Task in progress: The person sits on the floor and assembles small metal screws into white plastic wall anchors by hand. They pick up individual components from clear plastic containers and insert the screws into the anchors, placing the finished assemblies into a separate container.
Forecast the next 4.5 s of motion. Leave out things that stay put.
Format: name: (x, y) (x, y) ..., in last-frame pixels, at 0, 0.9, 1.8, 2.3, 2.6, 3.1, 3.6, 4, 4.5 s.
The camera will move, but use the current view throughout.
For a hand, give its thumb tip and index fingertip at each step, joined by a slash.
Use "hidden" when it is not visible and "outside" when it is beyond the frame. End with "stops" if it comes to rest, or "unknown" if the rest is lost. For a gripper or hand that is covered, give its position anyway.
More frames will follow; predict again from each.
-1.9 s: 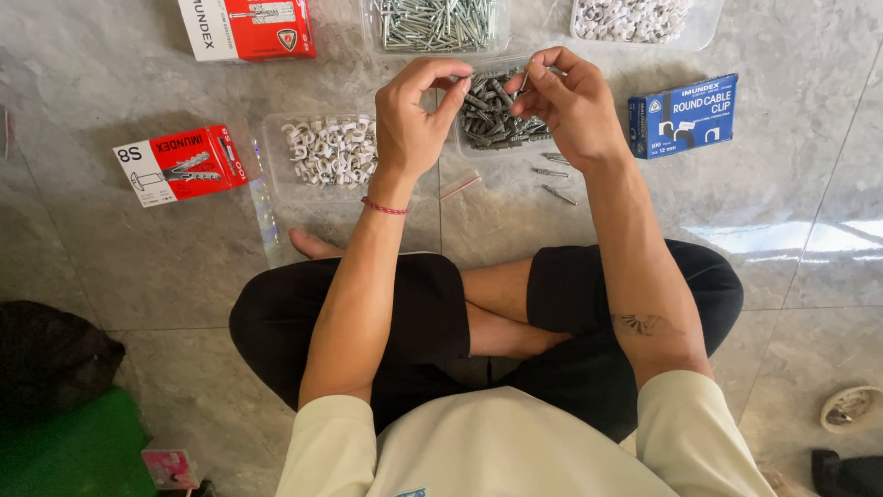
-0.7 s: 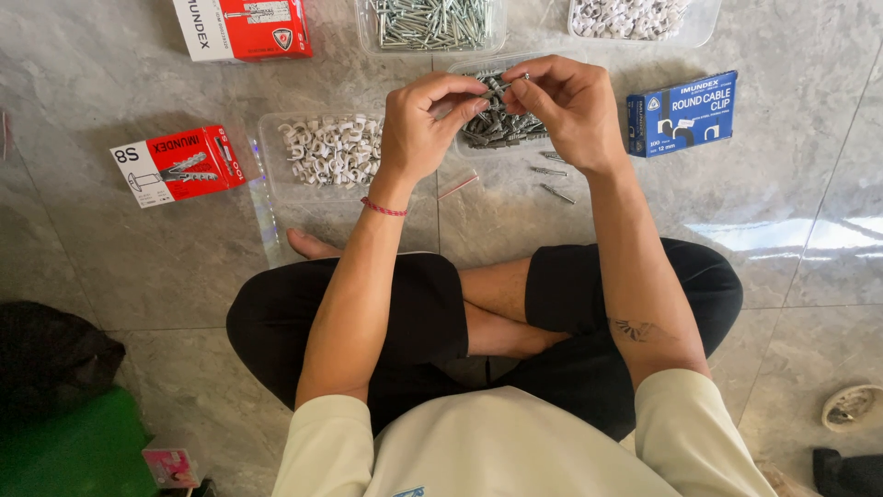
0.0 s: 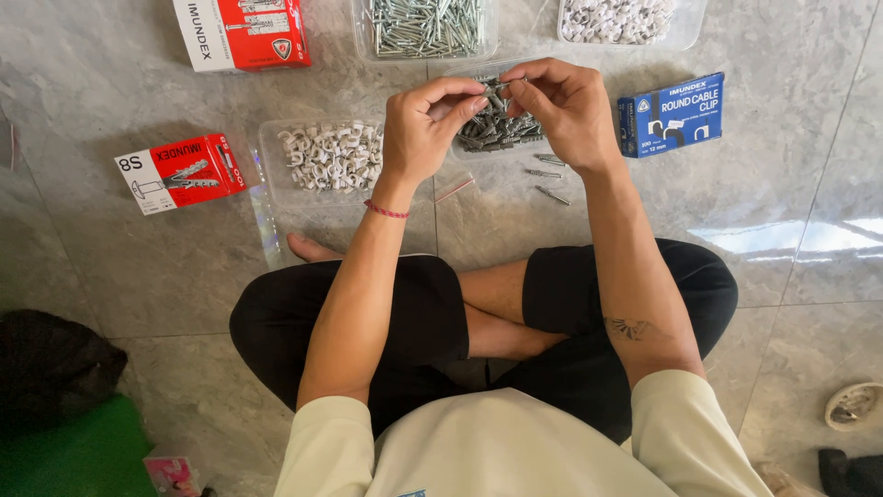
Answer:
grey plastic wall anchor: (490, 90) (503, 126) (509, 134) (502, 143) (509, 147) (509, 141) stops
silver metal screw: (513, 81) (514, 126) (518, 140) (511, 138) (516, 145) (518, 140) (522, 133) stops
left hand: (485, 102)/(483, 92) (498, 123)/(506, 116) (510, 134)/(522, 113) (504, 135)/(497, 148) (510, 137)/(504, 150) (506, 138)/(501, 147) (509, 136)/(512, 129) (514, 143)/(516, 134) (507, 142)/(511, 129)
right hand: (512, 84)/(503, 81) (517, 123)/(509, 138) (520, 141)/(518, 167) (508, 138)/(512, 150) (521, 142)/(522, 165) (520, 140)/(517, 147) (525, 139)/(524, 128) stops

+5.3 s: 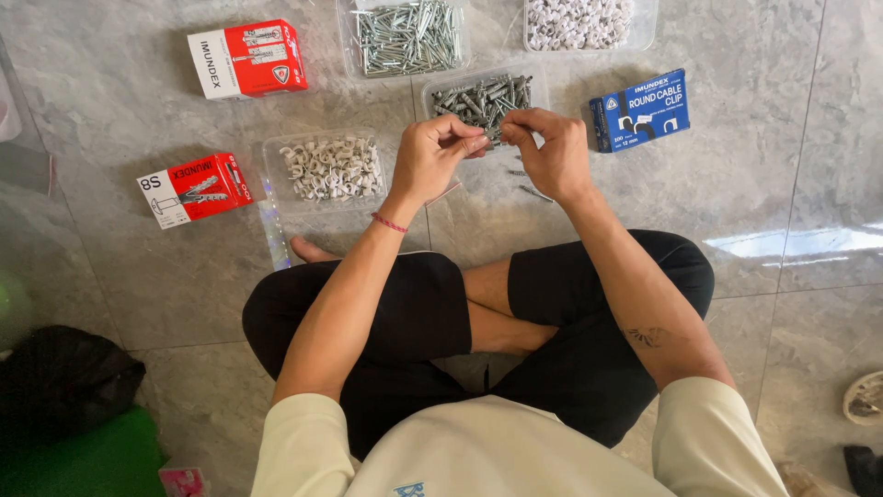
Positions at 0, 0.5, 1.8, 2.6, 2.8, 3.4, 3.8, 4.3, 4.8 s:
grey plastic wall anchor: (488, 135) (486, 142) (485, 139) (480, 132) (493, 135) (528, 160) stops
silver metal screw: (499, 134) (497, 142) (493, 138) (495, 130) (509, 133) (545, 163) (545, 161) (543, 159) (542, 153)
left hand: (485, 139)/(484, 134) (480, 141)/(482, 141) (484, 140)/(481, 134) (480, 139)/(481, 128) (486, 147)/(485, 129) (473, 146)/(474, 134) (471, 145)/(473, 133) (466, 141)/(469, 131) (461, 131)/(464, 122)
right hand: (499, 124)/(498, 125) (505, 139)/(499, 145) (496, 131)/(493, 131) (498, 134)/(498, 123) (515, 134)/(514, 130) (544, 167)/(546, 170) (549, 166)/(552, 169) (546, 164)/(545, 165) (574, 159)/(572, 151)

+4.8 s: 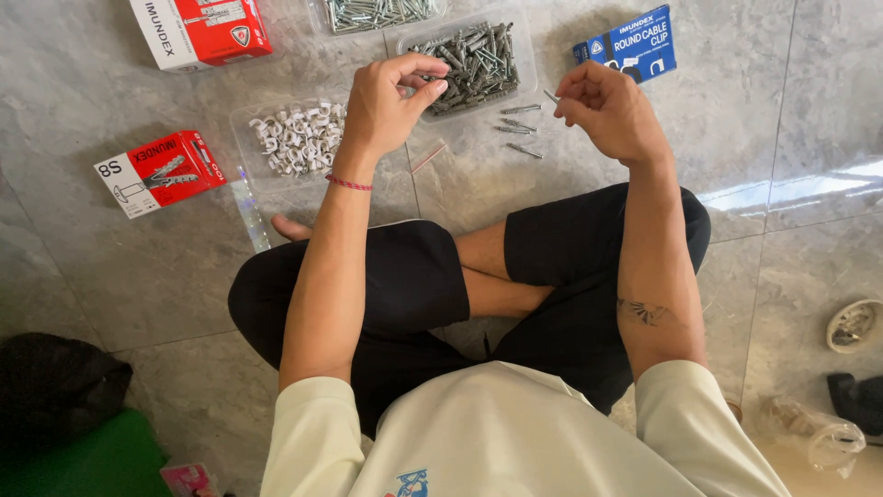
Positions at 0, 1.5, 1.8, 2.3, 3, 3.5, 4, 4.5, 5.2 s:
grey plastic wall anchor: (418, 86) (432, 95) (432, 96) (432, 97) (402, 77) (427, 100) (426, 94) (425, 90) (424, 86)
silver metal screw: (552, 97) (508, 52) (507, 50) (495, 82) (503, 61) (491, 48) (506, 80) (484, 89) (493, 61)
left hand: (445, 83)/(448, 73) (447, 105)/(448, 89) (444, 106)/(446, 89) (447, 108)/(449, 90) (422, 76)/(424, 63) (436, 103)/(437, 86) (439, 90)/(432, 85) (438, 87)/(440, 81) (451, 84)/(449, 78)
right hand: (564, 106)/(562, 98) (508, 58)/(508, 49) (510, 51)/(507, 41) (489, 88)/(488, 75) (490, 61)/(499, 61) (488, 53)/(492, 45) (479, 83)/(482, 79) (467, 94)/(471, 90) (491, 63)/(499, 64)

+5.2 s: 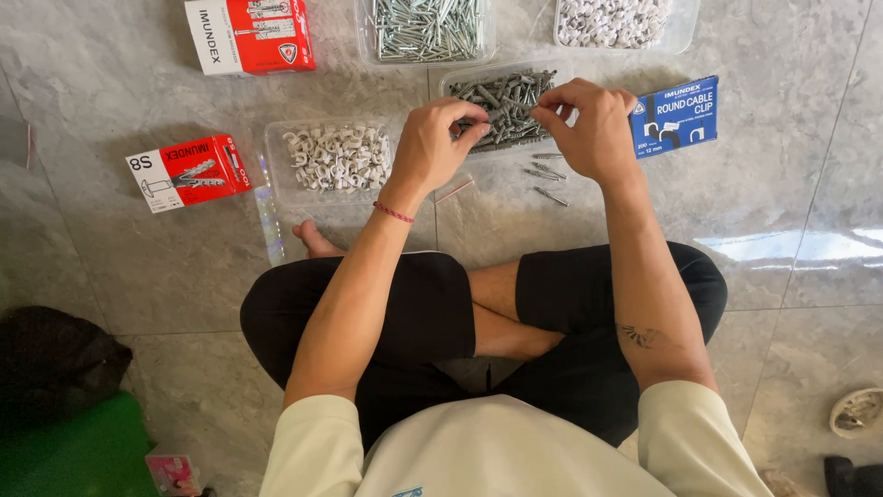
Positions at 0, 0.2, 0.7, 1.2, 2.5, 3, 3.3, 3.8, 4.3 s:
grey plastic wall anchor: (462, 126) (464, 121) (466, 117) (466, 124) (467, 127) (472, 132) (471, 132) (493, 125) (495, 121)
silver metal screw: (534, 109) (515, 120) (537, 107) (534, 133) (546, 119) (547, 125) (544, 127) (508, 118) (514, 107)
left hand: (489, 127)/(488, 121) (494, 125)/(492, 104) (488, 111)/(468, 130) (488, 121)/(487, 120) (491, 127)/(483, 119) (490, 136)/(492, 127) (491, 131)/(493, 130) (508, 137)/(507, 120) (502, 127)/(499, 115)
right hand: (531, 111)/(539, 113) (520, 122)/(527, 119) (536, 105)/(542, 107) (520, 136)/(526, 134) (542, 125)/(551, 120) (550, 132)/(544, 124) (542, 126)/(542, 128) (502, 126)/(501, 114) (523, 106)/(522, 98)

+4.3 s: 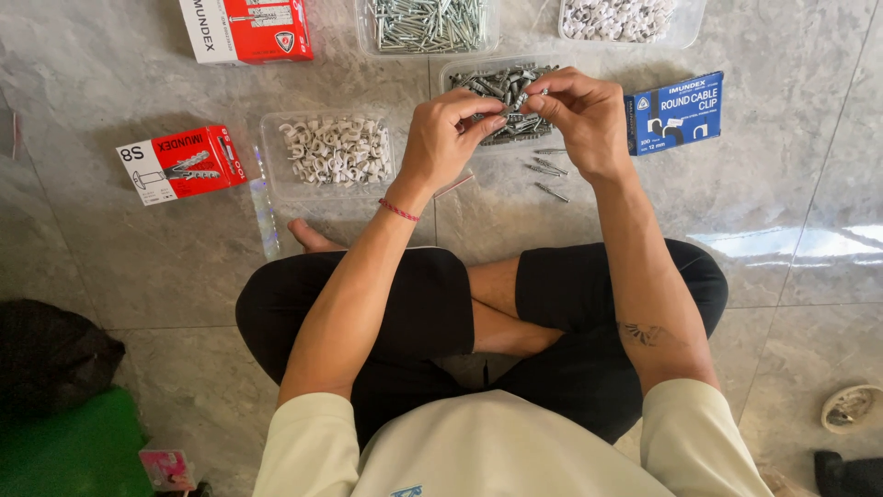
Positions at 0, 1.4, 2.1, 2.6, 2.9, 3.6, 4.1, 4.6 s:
silver metal screw: (520, 101) (510, 122) (510, 122) (513, 117) (513, 124) (514, 121) (508, 129) (513, 112)
right hand: (529, 100)/(528, 92) (513, 118)/(515, 131) (518, 119)/(514, 140) (516, 114)/(515, 133) (520, 118)/(519, 145) (516, 115)/(518, 134) (510, 123)/(510, 137) (513, 118)/(510, 109)

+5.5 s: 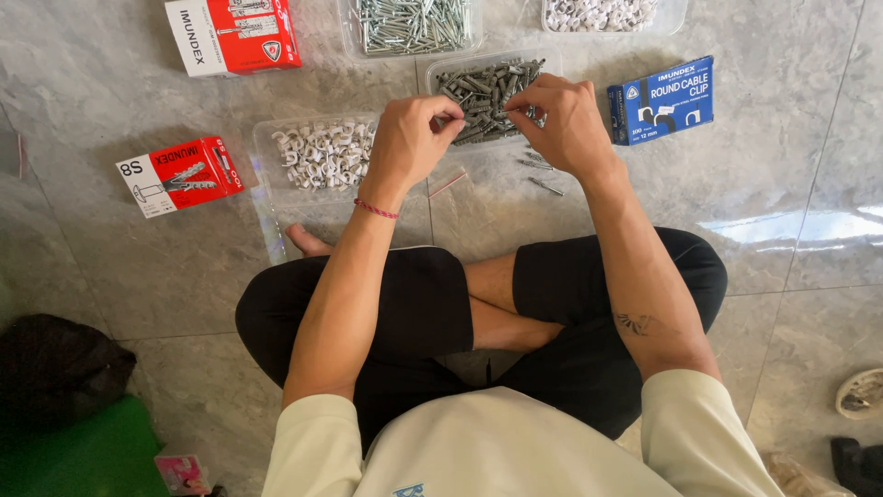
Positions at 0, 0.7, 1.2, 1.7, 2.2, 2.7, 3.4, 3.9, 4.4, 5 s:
grey plastic wall anchor: (443, 121) (447, 122) (450, 93) (456, 96) (458, 96) (461, 96) (461, 96) (470, 93) (470, 90) (471, 106)
silver metal screw: hidden hidden hidden hidden hidden (506, 80) (499, 74) (495, 83) (488, 87) (481, 106)
left hand: (462, 122)/(463, 119) (463, 119)/(464, 122) (450, 93)/(450, 88) (452, 95)/(454, 94) (452, 95)/(456, 93) (458, 95)/(459, 91) (456, 95)/(458, 91) (462, 95)/(467, 88) (465, 94)/(468, 86) (473, 109)/(467, 104)
right hand: (510, 113)/(506, 110) (506, 112)/(505, 115) (491, 102)/(479, 84) (473, 105)/(474, 106) (464, 105)/(470, 107) (510, 71)/(513, 56) (492, 84)/(495, 69) (492, 87)/(489, 80) (483, 93)/(480, 83) (480, 105)/(478, 109)

